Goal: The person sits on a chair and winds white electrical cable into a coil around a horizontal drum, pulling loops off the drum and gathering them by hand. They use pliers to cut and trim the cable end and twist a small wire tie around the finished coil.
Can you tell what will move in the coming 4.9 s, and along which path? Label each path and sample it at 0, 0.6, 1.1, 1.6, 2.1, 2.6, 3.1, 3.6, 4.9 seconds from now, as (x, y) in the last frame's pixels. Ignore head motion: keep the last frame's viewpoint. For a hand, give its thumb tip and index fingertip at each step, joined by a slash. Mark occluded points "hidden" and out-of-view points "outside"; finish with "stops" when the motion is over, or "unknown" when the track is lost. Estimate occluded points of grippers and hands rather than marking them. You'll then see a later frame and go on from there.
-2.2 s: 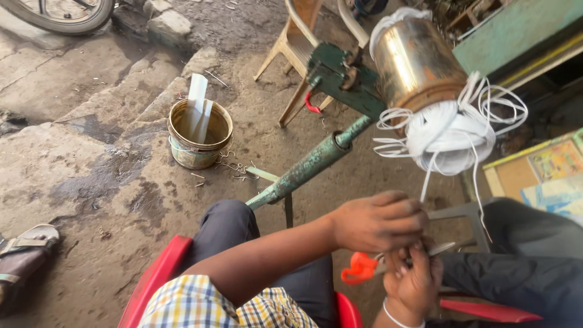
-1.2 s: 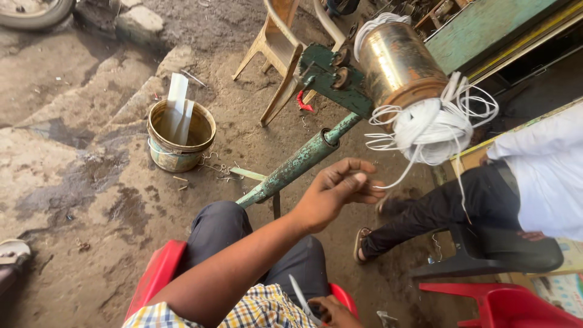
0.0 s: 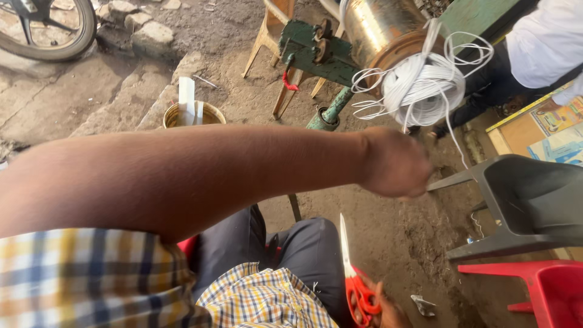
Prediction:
orange-handled scissors: (352, 278) (381, 227) (461, 174) (465, 176) (453, 168) (453, 168) (364, 297) hidden hidden
white cable coil: (423, 88) (415, 84) (425, 80) (427, 82) (425, 81) (423, 81) (424, 93) (423, 97) (406, 91)
left hand: (408, 189)/(393, 179) (443, 140)/(419, 154) (450, 140)/(428, 150) (443, 157)/(421, 160) (441, 160)/(421, 160) (430, 162)/(414, 158) (396, 183)/(410, 175) (395, 191)/(419, 175) (397, 141)/(426, 103)
right hand: (380, 284)/(357, 277) (383, 266)/(361, 239) (463, 196)/(505, 173) (479, 200)/(499, 175) (475, 190)/(491, 166) (480, 188)/(483, 167) (366, 286)/(363, 276) (356, 316)/(354, 307) (468, 141)/(470, 123)

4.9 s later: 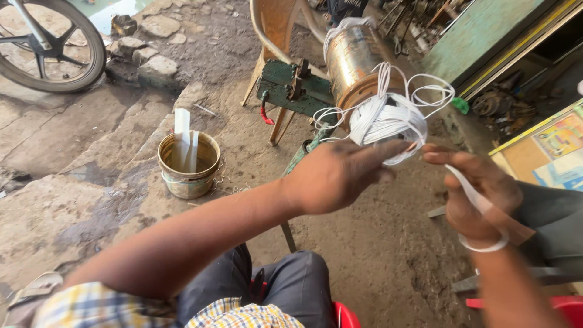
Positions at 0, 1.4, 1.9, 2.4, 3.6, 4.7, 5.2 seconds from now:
rusty metal cylindrical drum: (361, 66) (361, 66) (360, 71) (365, 87) (376, 101) (366, 71) (366, 71)
white cable coil: (387, 126) (398, 130) (411, 134) (411, 156) (406, 185) (394, 136) (400, 131)
left hand: (376, 178)/(402, 141) (389, 176)/(398, 157) (331, 113)/(336, 91) (341, 3)/(331, 5) (363, 26)/(344, 32) (373, 203)/(397, 185) (397, 182)/(411, 169)
right hand: (448, 179)/(449, 161) (416, 172)/(425, 166) (428, 166)/(481, 106) (422, 156)/(436, 131) (422, 187)/(423, 169) (416, 204)/(419, 200) (423, 190)/(430, 187)

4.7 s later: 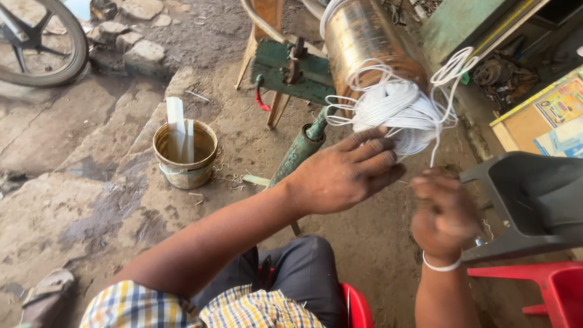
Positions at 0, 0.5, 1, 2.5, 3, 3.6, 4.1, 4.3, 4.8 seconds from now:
left hand: (377, 186)/(402, 166) (402, 164)/(417, 149) (392, 160)/(415, 150) (390, 182)/(399, 168) (400, 168)/(405, 168) (410, 167)/(429, 154) (390, 158)/(405, 152) (391, 156)/(409, 150) (395, 153)/(406, 144)
right hand: (421, 184)/(424, 181) (428, 169)/(435, 166) (421, 163)/(426, 154) (428, 171)/(443, 151) (412, 170)/(429, 132) (431, 168)/(455, 142) (428, 171)/(435, 163) (417, 166)/(423, 156) (417, 158)/(420, 149)

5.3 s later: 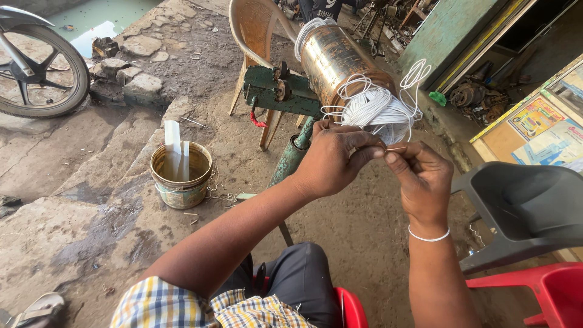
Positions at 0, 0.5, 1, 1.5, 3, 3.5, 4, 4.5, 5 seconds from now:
left hand: (378, 152)/(378, 148) (379, 148)/(379, 145) (376, 151)/(375, 147) (366, 168)/(370, 162) (375, 166)/(376, 158) (382, 157)/(380, 155) (384, 161)/(383, 159) (383, 155)/(378, 156) (379, 163)/(381, 155)
right hand: (389, 156)/(391, 149) (391, 155)/(392, 144) (387, 152)/(392, 146) (383, 175)/(379, 167) (384, 171)/(380, 163) (400, 165)/(397, 155) (399, 170)/(402, 163) (398, 163)/(399, 155) (393, 164)/(396, 165)

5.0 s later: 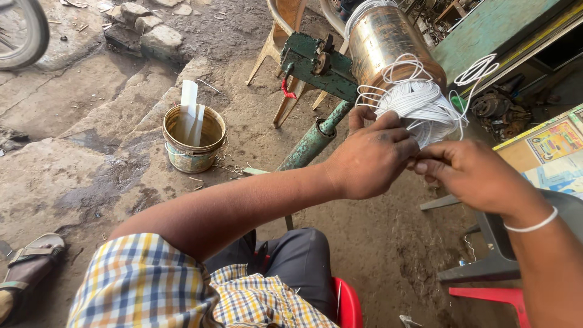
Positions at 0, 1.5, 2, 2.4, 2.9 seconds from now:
red-handled pliers: (262, 255) (262, 255) (320, 256) (341, 241) (401, 204)
white cable coil: (417, 109) (432, 99) (419, 110) stops
left hand: (406, 164)/(409, 155) (431, 163)/(440, 160) (396, 163)/(409, 163) (406, 163)/(403, 163) (417, 157)/(410, 158)
right hand: (417, 166)/(419, 167) (279, 230)/(276, 224) (318, 246)/(315, 246) (337, 250)/(324, 245) (369, 210)/(376, 188)

